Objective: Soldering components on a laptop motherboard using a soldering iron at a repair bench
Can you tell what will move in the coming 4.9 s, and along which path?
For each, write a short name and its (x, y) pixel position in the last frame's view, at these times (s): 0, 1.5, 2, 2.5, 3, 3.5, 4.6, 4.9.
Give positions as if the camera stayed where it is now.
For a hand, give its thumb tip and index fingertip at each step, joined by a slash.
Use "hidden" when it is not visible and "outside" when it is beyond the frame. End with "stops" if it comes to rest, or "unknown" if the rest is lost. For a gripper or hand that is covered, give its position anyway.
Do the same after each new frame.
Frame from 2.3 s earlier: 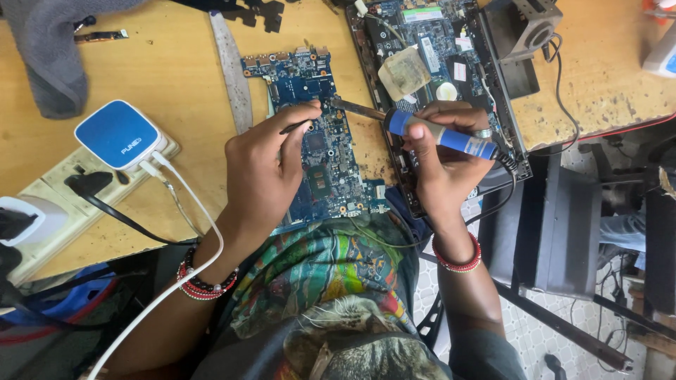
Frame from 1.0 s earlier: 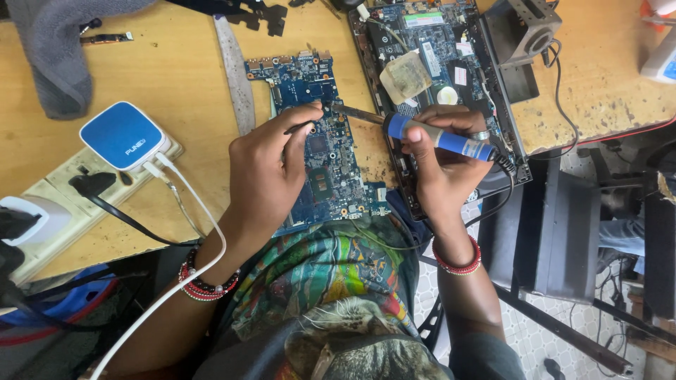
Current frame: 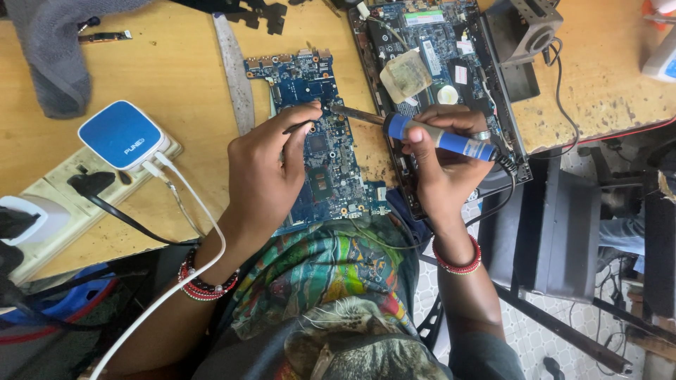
black tweezers: (297, 127) (292, 124) (290, 125) (289, 125) (290, 125) (295, 125) (331, 92) (339, 86)
left hand: (305, 123)/(321, 109) (299, 122)/(315, 108) (299, 122)/(315, 106) (298, 121)/(314, 107) (297, 120)/(314, 107) (301, 122)/(318, 106) (329, 96)/(346, 99) (335, 93)/(349, 100)

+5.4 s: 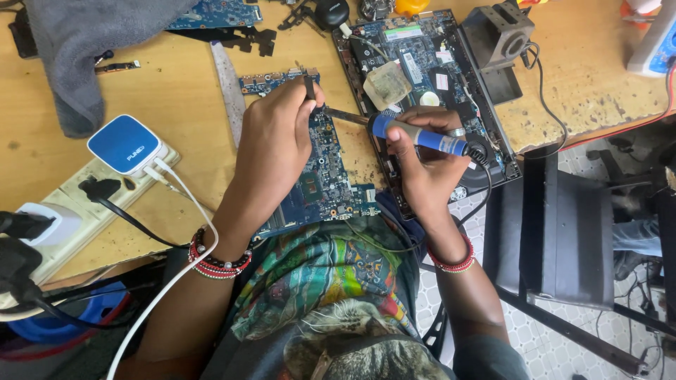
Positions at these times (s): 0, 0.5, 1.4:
right hand: (395, 125)/(414, 121) (393, 127)/(411, 124) (386, 134)/(405, 134)

